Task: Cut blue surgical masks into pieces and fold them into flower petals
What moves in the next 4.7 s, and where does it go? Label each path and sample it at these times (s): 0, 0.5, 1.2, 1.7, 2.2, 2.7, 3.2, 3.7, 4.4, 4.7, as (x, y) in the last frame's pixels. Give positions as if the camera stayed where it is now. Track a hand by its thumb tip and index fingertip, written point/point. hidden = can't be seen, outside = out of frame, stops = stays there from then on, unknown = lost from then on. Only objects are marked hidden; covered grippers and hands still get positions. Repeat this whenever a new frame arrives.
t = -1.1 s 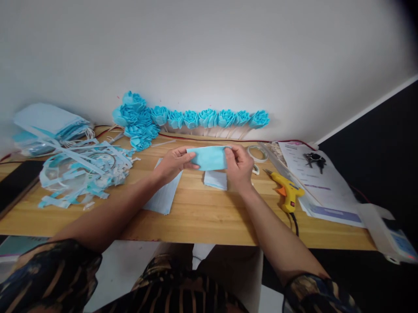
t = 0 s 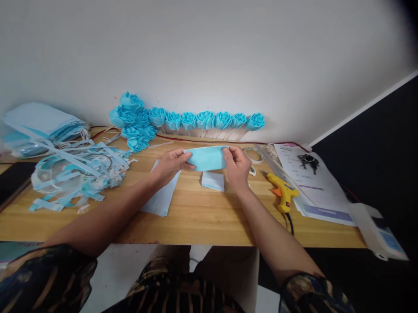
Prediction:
blue surgical mask piece: (207, 158) (205, 159) (212, 148) (210, 145) (206, 161) (204, 173) (203, 159) (194, 148) (199, 155) (202, 160)
left hand: (194, 154)/(191, 158) (194, 155)/(193, 155) (216, 141)/(212, 141) (209, 129)/(204, 138) (208, 150)/(206, 155) (217, 164)/(212, 162) (207, 148)/(201, 149) (196, 138)/(193, 138) (200, 143)/(195, 145) (206, 148)/(199, 152)
right hand: (225, 149)/(223, 153) (223, 151)/(219, 153) (213, 154)/(212, 146) (197, 163)/(206, 172) (216, 151)/(213, 144) (217, 152)/(214, 153) (215, 149)/(214, 160) (189, 173)/(199, 183) (210, 152)/(211, 168) (207, 154)/(212, 169)

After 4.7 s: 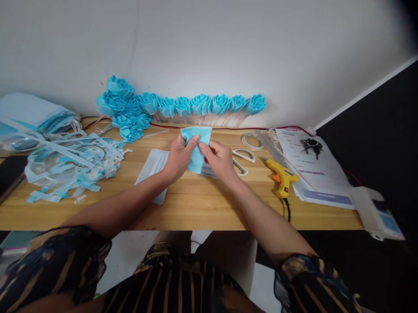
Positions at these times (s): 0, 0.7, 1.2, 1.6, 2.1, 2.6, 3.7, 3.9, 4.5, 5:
blue surgical mask piece: (197, 148) (202, 162) (214, 143) (215, 143) (215, 142) (216, 142) (215, 142) (215, 142) (201, 157) (197, 137)
left hand: (200, 135)/(194, 139) (213, 150)/(207, 151) (203, 138)/(198, 143) (204, 138)/(199, 142) (202, 137)/(198, 139) (202, 139)/(198, 139) (202, 136)/(197, 141) (202, 138)/(198, 143) (209, 156)/(205, 155) (199, 131)/(199, 130)
right hand: (201, 141)/(208, 157) (207, 141)/(207, 141) (234, 127)/(232, 134) (237, 126)/(235, 134) (235, 128)/(234, 134) (236, 127)/(234, 132) (235, 128)/(234, 133) (235, 127)/(234, 132) (203, 146)/(203, 148) (198, 146)/(200, 136)

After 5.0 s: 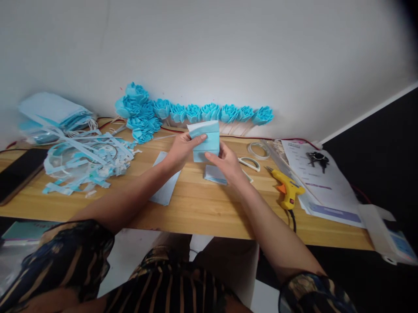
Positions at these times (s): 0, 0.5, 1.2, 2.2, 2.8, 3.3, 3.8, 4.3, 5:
blue surgical mask piece: (206, 142) (198, 143) (211, 161) (200, 142) (198, 148) (204, 151) (209, 165) (210, 168) (208, 153)
left hand: (209, 136)/(208, 136) (200, 128)/(198, 138) (215, 152)/(211, 159) (198, 127)/(198, 139) (199, 137)/(197, 145) (203, 140)/(201, 146) (215, 153)/(212, 158) (223, 161)/(213, 166) (214, 146)/(208, 153)
right hand: (206, 151)/(208, 141) (195, 161)/(199, 165) (215, 146)/(214, 147) (202, 157)/(206, 160) (197, 157)/(203, 165) (213, 145)/(211, 156) (213, 149)/(213, 147) (217, 148)/(217, 155) (228, 138)/(224, 151)

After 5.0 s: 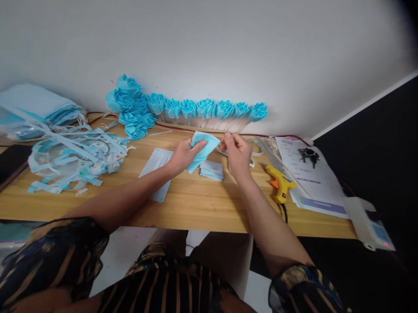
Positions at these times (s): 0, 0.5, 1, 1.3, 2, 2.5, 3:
blue surgical mask piece: (203, 150) (204, 157) (195, 141) (200, 148) (202, 150) (195, 141) (192, 142)
left hand: (209, 142)/(203, 149) (212, 149)/(207, 155) (200, 128)/(194, 140) (204, 135)/(201, 144) (205, 136)/(203, 142) (198, 127)/(197, 134) (195, 127)/(189, 141)
right hand: (223, 133)/(219, 147) (209, 144)/(208, 145) (214, 137)/(209, 146) (203, 143)/(211, 157) (222, 133)/(215, 148) (196, 156)/(203, 162) (189, 162)/(194, 167)

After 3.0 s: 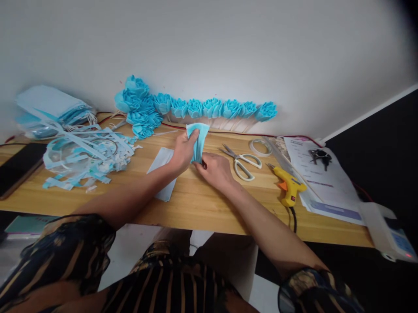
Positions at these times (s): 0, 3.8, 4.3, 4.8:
blue surgical mask piece: (198, 142) (171, 123) (175, 126) (179, 128)
white-handled scissors: (239, 161) (199, 165) stops
left hand: (201, 127)/(195, 140) (164, 111)/(171, 115) unknown
right hand: (195, 162)/(199, 166) (197, 159)/(183, 165) (196, 159)/(180, 163) (198, 156)/(184, 160)

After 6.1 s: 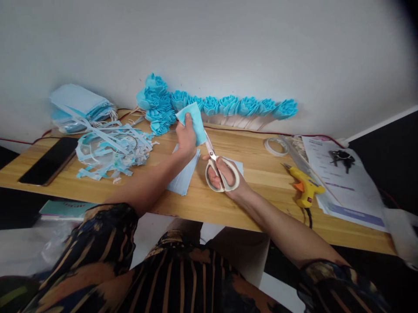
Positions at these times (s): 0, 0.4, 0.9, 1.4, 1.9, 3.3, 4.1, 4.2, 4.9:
blue surgical mask piece: (194, 123) (193, 121) (189, 119) (196, 123) (208, 123) (209, 121) (209, 122) (208, 120) (209, 124)
white-handled scissors: (216, 162) (216, 161) (216, 163) (216, 161) (226, 153) (232, 150) stops
right hand: (217, 155)/(204, 159) (224, 153)/(202, 160) (221, 155)/(200, 162) (221, 154)/(201, 159) (233, 146)/(212, 150) (241, 144)/(218, 149) (235, 145)/(217, 148) (235, 145)/(216, 147) (237, 144)/(220, 152)

